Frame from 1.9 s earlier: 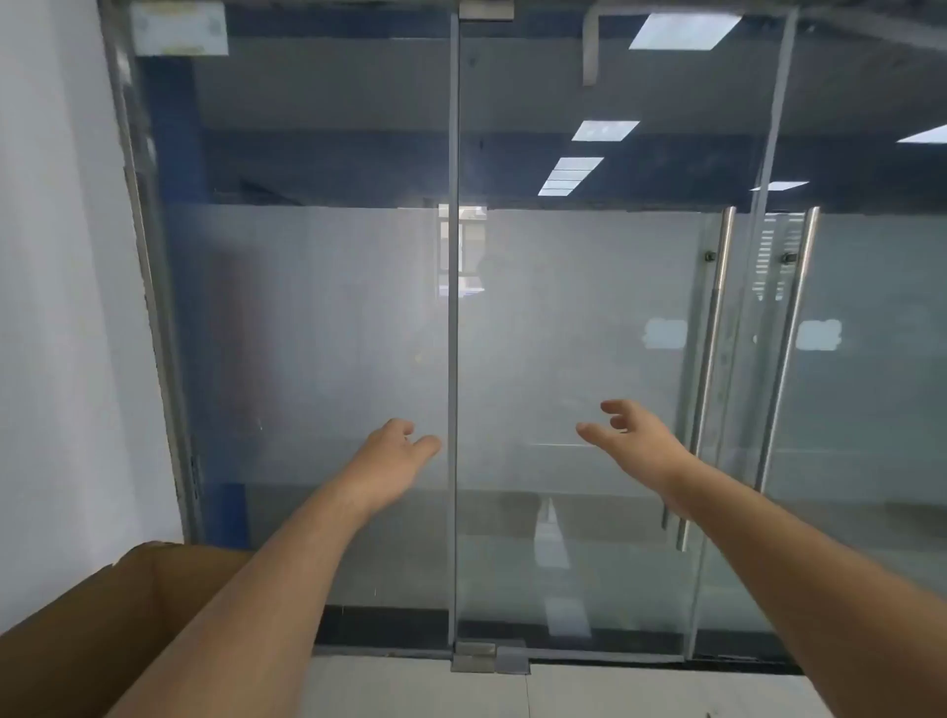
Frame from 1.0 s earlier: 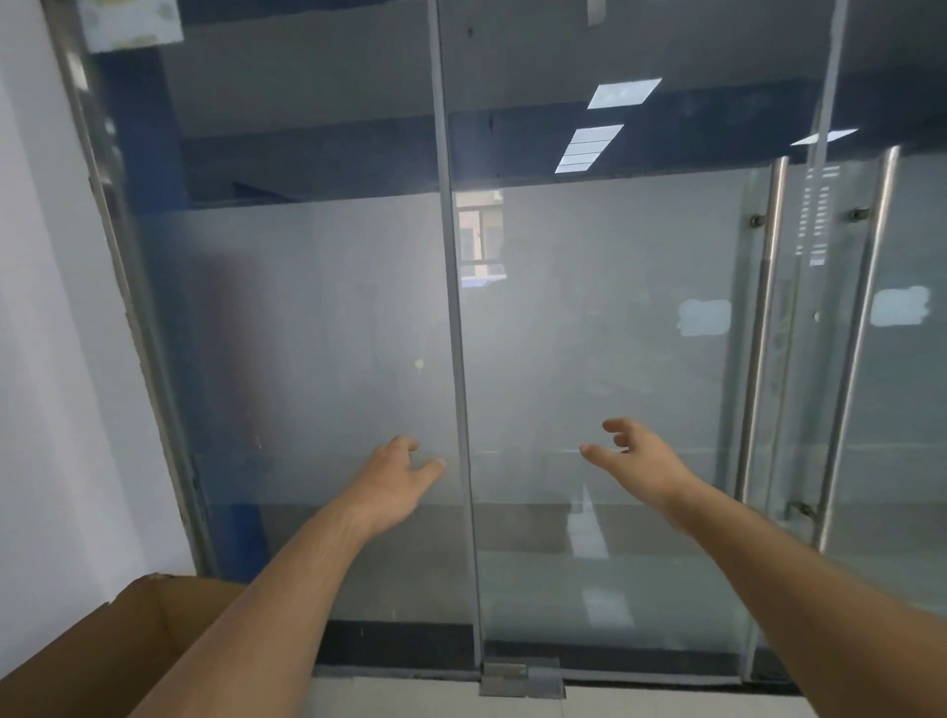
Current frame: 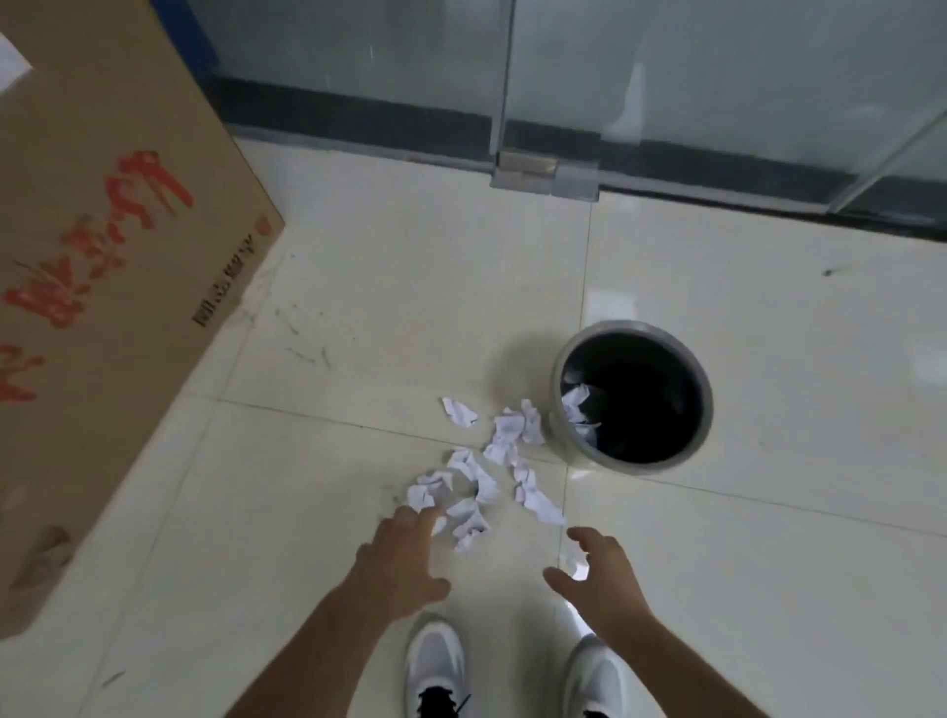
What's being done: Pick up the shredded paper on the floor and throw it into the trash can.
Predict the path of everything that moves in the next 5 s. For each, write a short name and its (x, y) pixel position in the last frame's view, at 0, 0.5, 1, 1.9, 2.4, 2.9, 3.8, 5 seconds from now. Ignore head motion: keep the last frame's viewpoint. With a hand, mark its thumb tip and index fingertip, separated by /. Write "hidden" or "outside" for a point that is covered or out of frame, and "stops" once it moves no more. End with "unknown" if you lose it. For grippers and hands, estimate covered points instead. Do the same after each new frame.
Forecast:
large bunch of white paper scraps: (468, 494) (468, 494) (476, 517) (614, 398) (621, 405) (596, 411) stops
medium bunch of white paper scraps: (493, 428) (493, 428) (493, 428) (493, 428) (493, 428) (493, 428) (476, 449) (482, 453)
left hand: (455, 583)/(437, 506) (431, 520)/(452, 449) (475, 505)/(475, 496) (631, 368)/(628, 367) (625, 429)/(634, 363) (422, 532)/(413, 478) (466, 497)/(462, 429) (481, 452)/(482, 450)
right hand: (541, 576)/(566, 536) (495, 514)/(519, 444) (476, 513)/(479, 491) (635, 379)/(634, 364) (629, 439)/(665, 378) (483, 509)/(482, 485) (493, 544)/(532, 490) (484, 457)/(491, 446)

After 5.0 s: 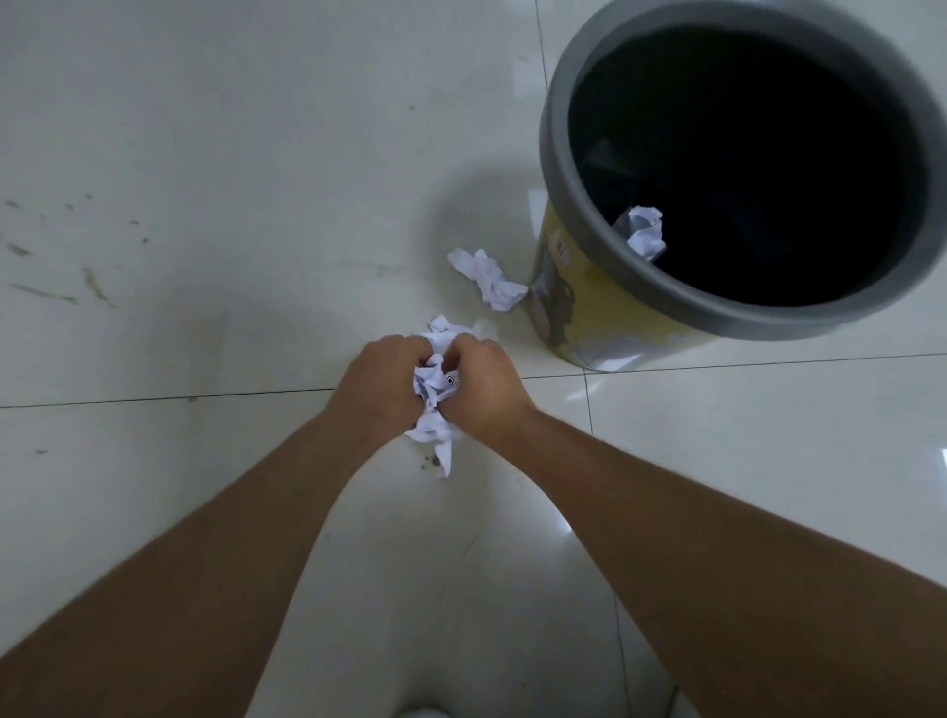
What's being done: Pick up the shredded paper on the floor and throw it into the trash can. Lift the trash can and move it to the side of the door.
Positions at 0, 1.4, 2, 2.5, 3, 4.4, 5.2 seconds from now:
gray-rimmed yellow trash can: (732, 185) (732, 185) (732, 185) (732, 185) (732, 185) (749, 196) (925, 2)
medium bunch of white paper scraps: (435, 388) (765, 196) hidden hidden hidden hidden hidden
small bunch of white paper scraps: (488, 278) (488, 278) (488, 278) (489, 322) (422, 164) hidden hidden
left hand: (425, 385)/(423, 380) (706, 166)/(774, 11) (453, 375)/(497, 250) (442, 357)/(479, 311) (427, 210)/(425, 178) (638, 65)/(588, 18) outside
right hand: (432, 393)/(442, 369) (800, 211)/(826, 47) (481, 479)/(468, 440) (559, 464)/(551, 435) (511, 464)/(502, 422) outside outside

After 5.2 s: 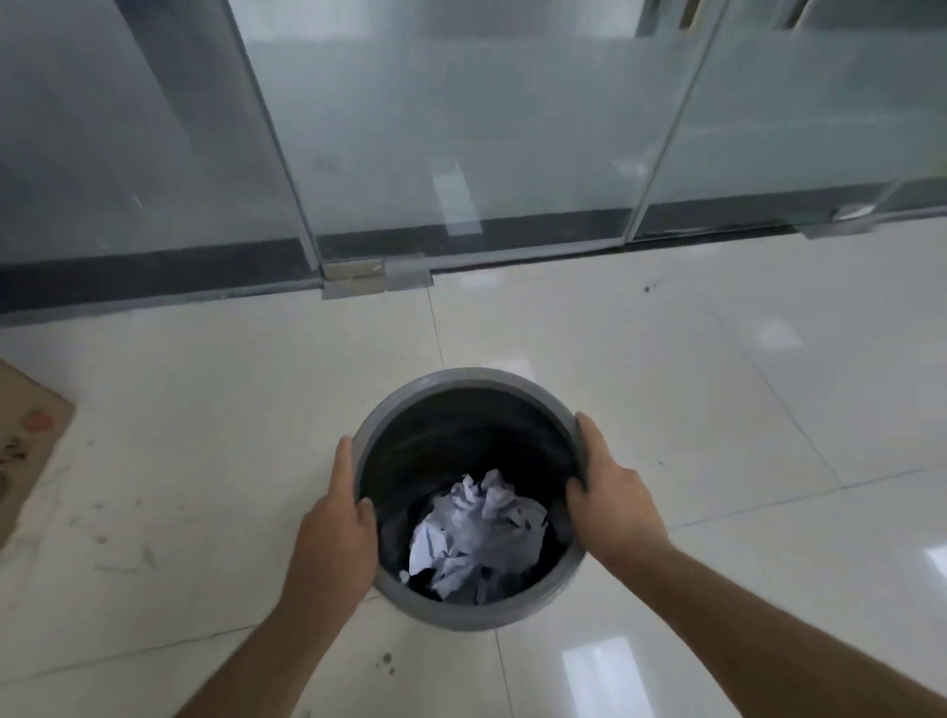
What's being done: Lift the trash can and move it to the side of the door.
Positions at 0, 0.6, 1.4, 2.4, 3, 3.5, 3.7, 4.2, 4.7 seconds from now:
gray-rimmed yellow trash can: (469, 499) hidden hidden hidden hidden hidden hidden hidden outside

